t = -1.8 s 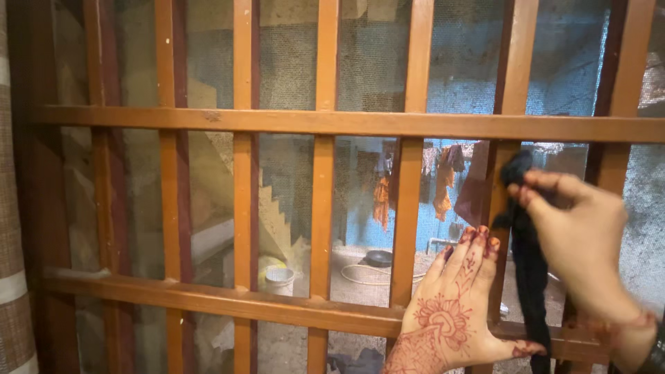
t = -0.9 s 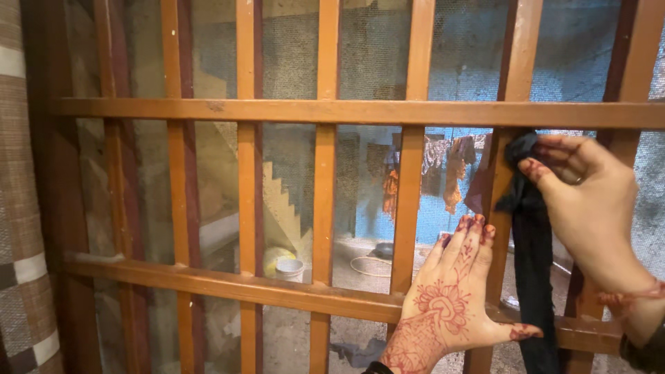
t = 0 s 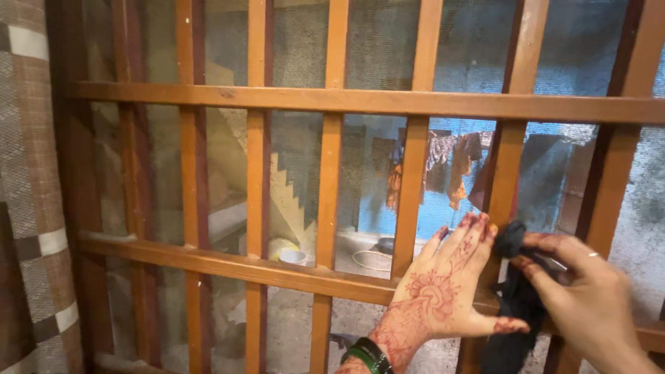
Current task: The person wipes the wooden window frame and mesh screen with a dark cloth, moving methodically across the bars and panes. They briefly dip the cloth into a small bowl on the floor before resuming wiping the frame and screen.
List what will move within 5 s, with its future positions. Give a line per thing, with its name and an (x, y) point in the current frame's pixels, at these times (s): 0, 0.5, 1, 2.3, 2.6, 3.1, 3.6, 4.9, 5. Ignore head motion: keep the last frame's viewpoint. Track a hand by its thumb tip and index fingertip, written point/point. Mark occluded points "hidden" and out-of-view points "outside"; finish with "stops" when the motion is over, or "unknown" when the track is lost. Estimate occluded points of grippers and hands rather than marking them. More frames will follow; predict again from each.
dark cloth: (515, 286) (505, 257) (541, 234) (526, 244) (498, 281) (526, 249) (521, 284) (492, 281) (493, 282)
left hand: (520, 331)/(484, 221) (497, 309)/(463, 210) (505, 314)/(467, 209) (499, 313)/(462, 213) (493, 313)/(462, 213) (493, 318)/(463, 214) (495, 317)/(463, 214) stops
right hand: (523, 263)/(523, 240) (500, 311)/(478, 272) (518, 202)/(496, 188) (488, 222)/(491, 195) (483, 298)/(482, 267) (500, 223)/(486, 197) (492, 249)/(487, 220) (492, 307)/(483, 280) (498, 317)/(484, 283)

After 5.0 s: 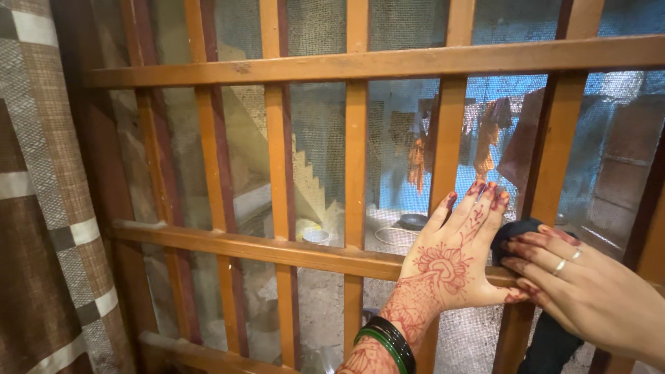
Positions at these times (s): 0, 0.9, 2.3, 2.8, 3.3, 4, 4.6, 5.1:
dark cloth: (525, 260) (642, 300) (543, 263) (561, 281) (559, 281) (603, 296) (612, 299) (550, 285)
left hand: (526, 298)/(498, 190) (543, 307)/(510, 194) (535, 308)/(506, 197) (533, 310)/(504, 197) (534, 309)/(502, 197) (546, 313)/(509, 199) stops
right hand: (531, 296)/(515, 260) (654, 308)/(623, 280) (564, 284)/(549, 268) (552, 302)/(546, 273) (547, 297)/(552, 260) (586, 305)/(603, 271) (612, 299)/(604, 270) (558, 295)/(555, 272)

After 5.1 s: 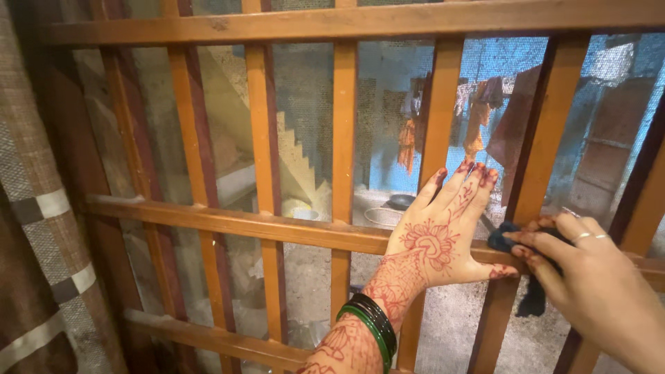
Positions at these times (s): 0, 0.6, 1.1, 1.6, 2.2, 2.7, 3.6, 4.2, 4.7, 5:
dark cloth: (519, 249) (537, 247) (441, 230) (443, 230) (459, 221) (459, 188) (451, 147) (440, 116) (429, 192) (428, 152)
left hand: (515, 276)/(488, 166) (457, 288)/(436, 187) (443, 283)/(408, 186) (444, 283)/(405, 183) (445, 290)/(401, 191) (437, 273)/(399, 180) (429, 220)/(391, 133) (428, 220)/(393, 133) (423, 231)/(389, 140) (421, 228)/(385, 141)
right hand: (526, 258)/(525, 236) (546, 255)/(535, 224) (453, 258)/(446, 229) (462, 254)/(450, 220) (466, 195)/(475, 177) (444, 182)/(456, 160) (445, 157)/(452, 127) (451, 123)/(447, 95) (435, 208)/(423, 186) (450, 158)/(427, 133)

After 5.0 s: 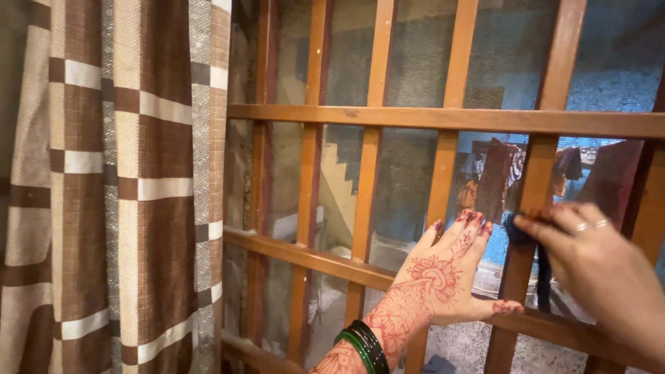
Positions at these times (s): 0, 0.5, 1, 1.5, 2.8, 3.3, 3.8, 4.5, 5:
dark cloth: (525, 237) (558, 255) (518, 253) (534, 232) (518, 305) (483, 282) (575, 333) (535, 313) (468, 273)
left hand: (517, 313)/(481, 221) (516, 305)/(480, 215) (485, 308)/(456, 220) (485, 301)/(462, 223) (488, 335)/(458, 230) (483, 327)/(463, 232) (489, 334)/(464, 232) (479, 333)/(455, 235) (480, 330)/(453, 238)
right hand: (550, 246)/(525, 219) (533, 198)/(533, 182) (506, 298)/(504, 273) (538, 186)/(508, 163) (521, 323)/(508, 289) (485, 323)/(479, 280) (597, 343)/(586, 315) (548, 337)/(532, 293) (500, 324)/(471, 275)

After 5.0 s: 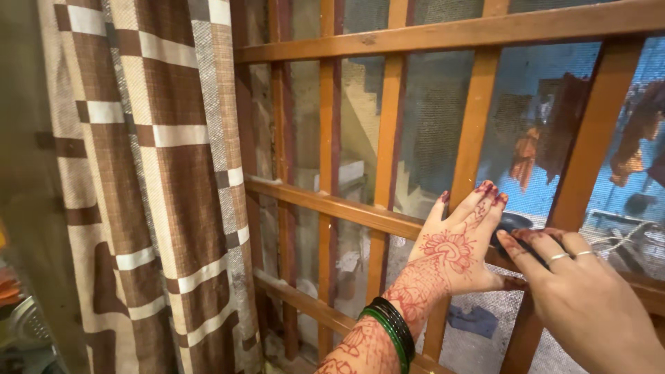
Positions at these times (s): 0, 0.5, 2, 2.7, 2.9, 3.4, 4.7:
dark cloth: (511, 231) (513, 234) (545, 228) (464, 219) (445, 214) (475, 223) (449, 207)
left hand: (522, 288)/(496, 193) (520, 282)/(496, 194) (432, 281)/(424, 206) (423, 273)/(402, 202) (425, 272)/(398, 201) (425, 274)/(396, 204) (423, 279)/(396, 216)
right hand: (546, 283)/(514, 233) (532, 275)/(514, 230) (527, 238)/(520, 210) (470, 233)/(458, 203) (455, 238)/(446, 205) (489, 240)/(480, 213) (450, 219)/(465, 178)

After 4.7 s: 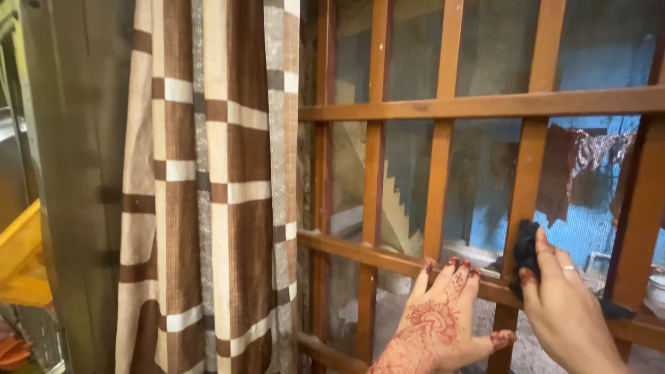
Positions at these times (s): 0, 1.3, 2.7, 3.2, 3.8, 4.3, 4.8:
dark cloth: (527, 260) (526, 265) (630, 237) (631, 312) (633, 366) outside outside
left hand: (511, 338)/(469, 267) (536, 298)/(506, 223) (578, 362)/(534, 269) outside/(556, 295) outside/(595, 349) outside outside
right hand: (528, 273)/(543, 232) (537, 265)/(526, 237) (649, 249)/(651, 214) (645, 336)/(645, 296) outside/(650, 352) outside outside

